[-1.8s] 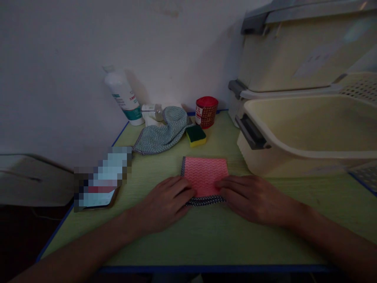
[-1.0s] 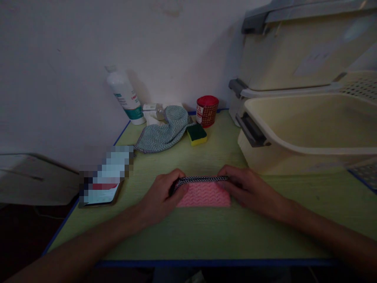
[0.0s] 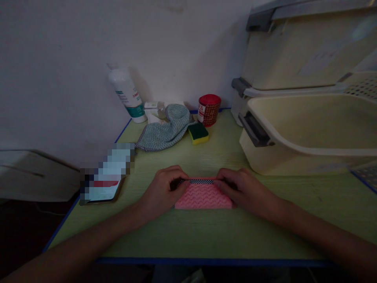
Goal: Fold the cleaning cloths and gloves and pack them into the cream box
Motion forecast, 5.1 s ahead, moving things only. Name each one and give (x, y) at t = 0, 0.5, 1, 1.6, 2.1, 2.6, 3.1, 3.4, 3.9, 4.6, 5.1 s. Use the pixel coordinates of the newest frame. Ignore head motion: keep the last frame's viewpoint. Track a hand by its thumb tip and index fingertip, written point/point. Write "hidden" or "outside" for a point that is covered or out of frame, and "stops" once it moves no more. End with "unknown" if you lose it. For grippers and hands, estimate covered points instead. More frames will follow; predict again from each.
pink cleaning cloth: (203, 193) (201, 190) (201, 194) (204, 185) (217, 192) (217, 191) (217, 190) (222, 198) (223, 200) (224, 196) (223, 191)
left hand: (188, 179)/(191, 186) (187, 177)/(187, 176) (192, 182)/(190, 180) (189, 181)/(187, 177) (225, 198)/(220, 189) (226, 208)/(226, 188) (225, 215)/(232, 192) (225, 220)/(235, 202) (229, 231)/(236, 206) (227, 225)/(237, 205) (228, 224)/(237, 206)
right hand: (214, 181)/(220, 192) (213, 181)/(215, 182) (210, 187)/(215, 187) (218, 176)/(223, 170) (212, 156)/(219, 142) (207, 168)/(197, 168) (208, 160)/(202, 166) (216, 167)/(210, 160) (214, 164)/(213, 168) (217, 158)/(215, 163) (218, 153)/(217, 158)

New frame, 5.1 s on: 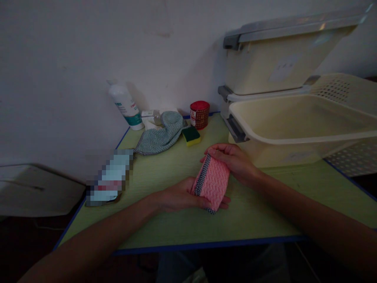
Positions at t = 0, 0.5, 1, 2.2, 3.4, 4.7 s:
pink cleaning cloth: (211, 182) (210, 179) (203, 166) (196, 161) (290, 106) hidden
left hand: (215, 207)/(225, 195) (212, 203)/(222, 189) (202, 184)/(212, 176) (194, 175)/(197, 171) (224, 139)/(216, 126) (239, 144)/(237, 143)
right hand: (205, 150)/(206, 155) (206, 147)/(205, 154) (207, 158)/(213, 169) (207, 167)/(194, 159) (301, 102)/(257, 88) unknown

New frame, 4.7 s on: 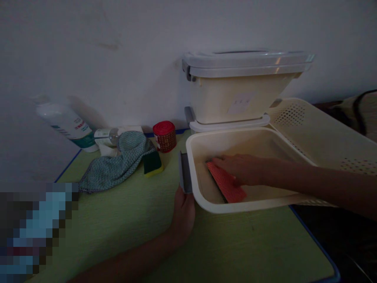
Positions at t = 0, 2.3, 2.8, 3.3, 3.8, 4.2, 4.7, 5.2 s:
grey-blue woven cloth: (118, 165) (118, 165) (118, 165) (118, 165) (112, 162) (115, 167) (114, 174) (109, 179)
left hand: (195, 183)/(197, 175) (195, 181)/(201, 181) (193, 181)/(195, 166) (141, 195)/(145, 186) (135, 181)/(135, 165) (139, 186)/(137, 189) (136, 183)/(126, 190) (119, 171)/(111, 180)

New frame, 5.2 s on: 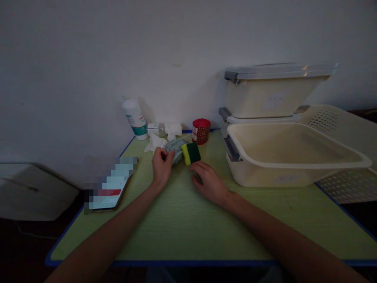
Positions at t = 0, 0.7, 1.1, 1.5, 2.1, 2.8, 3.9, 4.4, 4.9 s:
grey-blue woven cloth: (174, 149) (182, 153) stops
red roll with gold-printed label: (201, 130) (201, 130) (202, 129) (201, 129) (201, 118) (187, 156) (193, 163) stops
left hand: (172, 151)/(167, 156) (192, 122)/(183, 111) (209, 131)/(192, 120) (209, 135)/(198, 126) (209, 120)/(195, 111) (180, 141)/(188, 146) (195, 163)/(192, 155) (195, 163)/(189, 152) (195, 163)/(185, 146)
right hand: (194, 176)/(187, 172) (194, 179)/(186, 171) (196, 179)/(189, 173) (195, 179)/(189, 172) (196, 177)/(189, 173) (187, 177)/(197, 151) (188, 179)/(197, 143) stops

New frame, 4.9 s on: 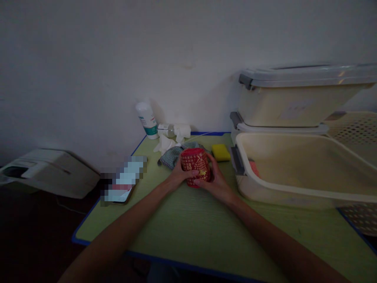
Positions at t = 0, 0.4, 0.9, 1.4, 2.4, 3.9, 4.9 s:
red roll with gold-printed label: (196, 167) (192, 172) (199, 139) (309, 139) (295, 170) stops
left hand: (198, 171)/(191, 151) (186, 178)/(196, 146) (189, 136)/(208, 116) (291, 134)/(328, 119) (293, 178)/(313, 167) (204, 138)/(205, 143) (205, 147)/(206, 151)
right hand: (193, 180)/(203, 152) (190, 192)/(195, 157) (198, 177)/(196, 156) (191, 181)/(194, 177) (191, 185)/(193, 183) (190, 186)/(191, 184) (206, 200)/(205, 205)

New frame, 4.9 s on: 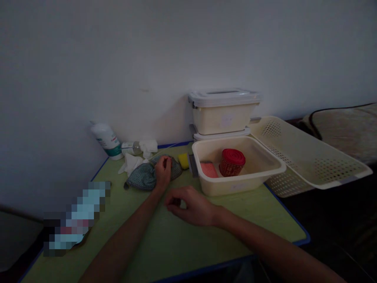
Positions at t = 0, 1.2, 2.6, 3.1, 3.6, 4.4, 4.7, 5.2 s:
white box lid with grey handle: (224, 95) (225, 94) (249, 97) (238, 146) (235, 153) (233, 156) stops
left hand: (170, 158)/(171, 161) (186, 89)/(194, 95) (201, 111)/(192, 89) (202, 163)/(194, 141) (203, 167)/(196, 149) (205, 170)/(201, 155) (206, 171)/(201, 155) (203, 168)/(194, 154)

